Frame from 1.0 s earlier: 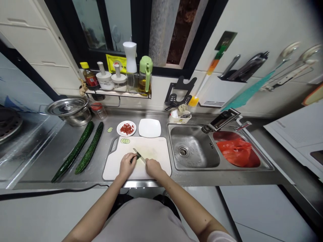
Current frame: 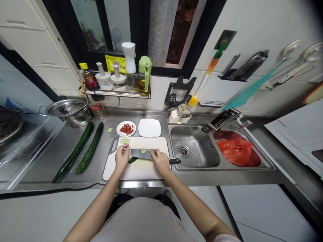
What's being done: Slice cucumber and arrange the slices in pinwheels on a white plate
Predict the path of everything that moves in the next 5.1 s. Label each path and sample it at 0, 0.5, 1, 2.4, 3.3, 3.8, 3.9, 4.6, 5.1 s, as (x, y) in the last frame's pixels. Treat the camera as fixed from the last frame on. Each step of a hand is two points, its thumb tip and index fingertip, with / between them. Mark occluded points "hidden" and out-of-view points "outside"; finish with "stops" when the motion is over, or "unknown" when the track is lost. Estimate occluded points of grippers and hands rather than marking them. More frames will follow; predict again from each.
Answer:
kitchen knife with black handle: (151, 156) (152, 156) (155, 156) (154, 155) (157, 154) (151, 152) (149, 153) (143, 157) (142, 159)
thin cucumber slice: (143, 151) (142, 152) (141, 147) (129, 141) stops
left hand: (128, 147)/(128, 145) (143, 151)/(143, 149) (141, 147)/(141, 148) (128, 143)/(129, 142) (126, 142)/(126, 139) (132, 155)/(134, 154) (133, 156)/(134, 154) (134, 158)/(136, 155) (135, 159)/(137, 156)
right hand: (155, 157)/(151, 151) (155, 156)/(151, 152) (158, 157)/(154, 152) (158, 157)/(154, 152) (158, 155)/(157, 155) (154, 156)/(154, 158) (152, 157)/(152, 159) (148, 162)/(148, 162) (148, 163)/(147, 163)

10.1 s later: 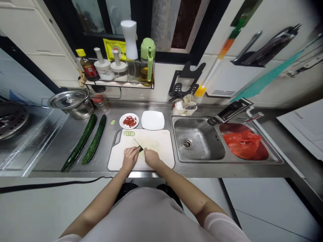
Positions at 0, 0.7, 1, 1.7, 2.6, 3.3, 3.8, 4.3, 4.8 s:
kitchen knife with black handle: (143, 149) (144, 151) (142, 148) (146, 153) (158, 152) (158, 152) (160, 151) stops
thin cucumber slice: hidden hidden hidden hidden (146, 145) (142, 142) (134, 135) (135, 134) (136, 134)
left hand: (138, 151)/(140, 148) (138, 151)/(140, 148) (138, 151)/(140, 147) (138, 151)/(140, 148) (141, 143)/(141, 140) (141, 141)/(141, 142) (132, 135)/(133, 134) (133, 135)/(134, 134) (134, 135)/(136, 135)
right hand: (149, 155)/(146, 153) (151, 157)/(148, 155) (147, 153)/(144, 151) (152, 157)/(150, 156) (159, 152)/(156, 148) (160, 152)/(157, 149) (163, 153)/(160, 149) stops

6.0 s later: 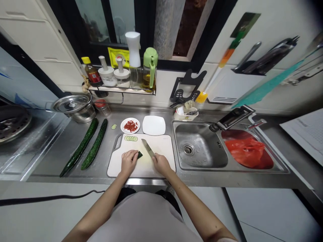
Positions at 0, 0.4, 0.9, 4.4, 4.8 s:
kitchen knife with black handle: (151, 154) (148, 156) (146, 157) hidden (143, 155)

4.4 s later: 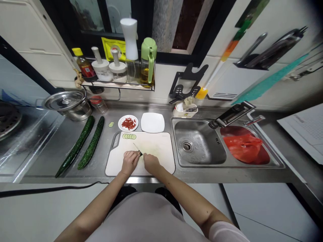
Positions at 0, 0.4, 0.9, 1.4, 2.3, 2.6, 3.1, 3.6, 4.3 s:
kitchen knife with black handle: hidden (142, 153) (142, 153) (140, 152) (155, 157) (155, 156) (155, 157) (158, 158) (158, 155)
thin cucumber slice: hidden hidden hidden hidden (148, 153) (148, 152) (146, 154) (135, 141) (136, 137)
left hand: (139, 155)/(140, 155) (139, 155)/(140, 155) (139, 155)/(140, 155) (138, 155)/(140, 155) (136, 153)/(136, 151) (133, 146)/(133, 143) (144, 152)/(145, 151) (133, 141)/(133, 140) (134, 139)/(134, 137)

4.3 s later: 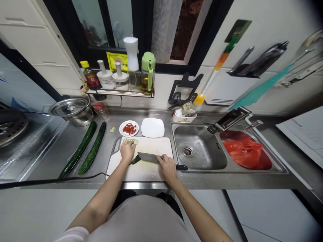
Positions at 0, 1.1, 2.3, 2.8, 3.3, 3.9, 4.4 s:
kitchen knife with black handle: (157, 159) (158, 158) (145, 162) (144, 160) (141, 156) (145, 163) (145, 163)
left hand: (134, 144)/(134, 142) (133, 152)/(133, 152) (138, 160)/(140, 158) stops
right hand: (161, 162)/(157, 156) (160, 158)/(159, 158) (151, 165)/(149, 166) (150, 165)/(148, 165) (146, 161)/(144, 160) (152, 169)/(150, 169) (153, 170)/(150, 170)

